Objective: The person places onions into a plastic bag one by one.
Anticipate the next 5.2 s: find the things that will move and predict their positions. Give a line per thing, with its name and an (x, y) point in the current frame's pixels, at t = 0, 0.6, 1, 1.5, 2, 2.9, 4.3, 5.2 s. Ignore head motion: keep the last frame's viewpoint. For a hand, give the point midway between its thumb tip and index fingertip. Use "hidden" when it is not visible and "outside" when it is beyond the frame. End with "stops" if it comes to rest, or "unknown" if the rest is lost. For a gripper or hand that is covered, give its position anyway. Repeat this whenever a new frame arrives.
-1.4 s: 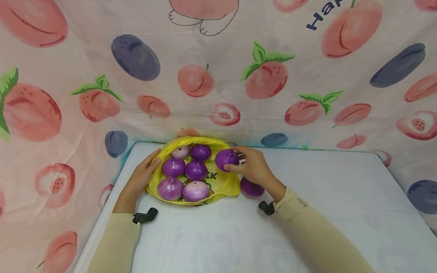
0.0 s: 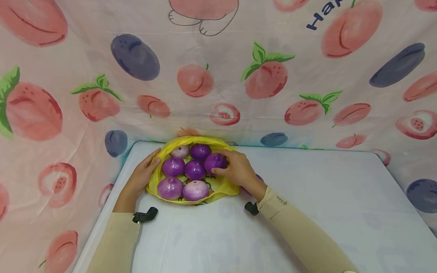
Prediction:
right hand: (214, 162) (215, 162) (216, 162) (215, 163) (213, 162) (227, 162) (250, 181) (249, 182)

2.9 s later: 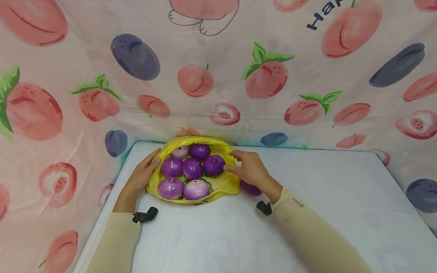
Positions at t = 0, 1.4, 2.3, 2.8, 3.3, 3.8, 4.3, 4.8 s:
purple onion: (251, 187) (251, 185) (252, 185) (251, 184) (247, 181) (230, 177) (219, 176) (214, 174)
right hand: (227, 161) (250, 181) (249, 182) (249, 180) (244, 177) (229, 172) (215, 171) (211, 171)

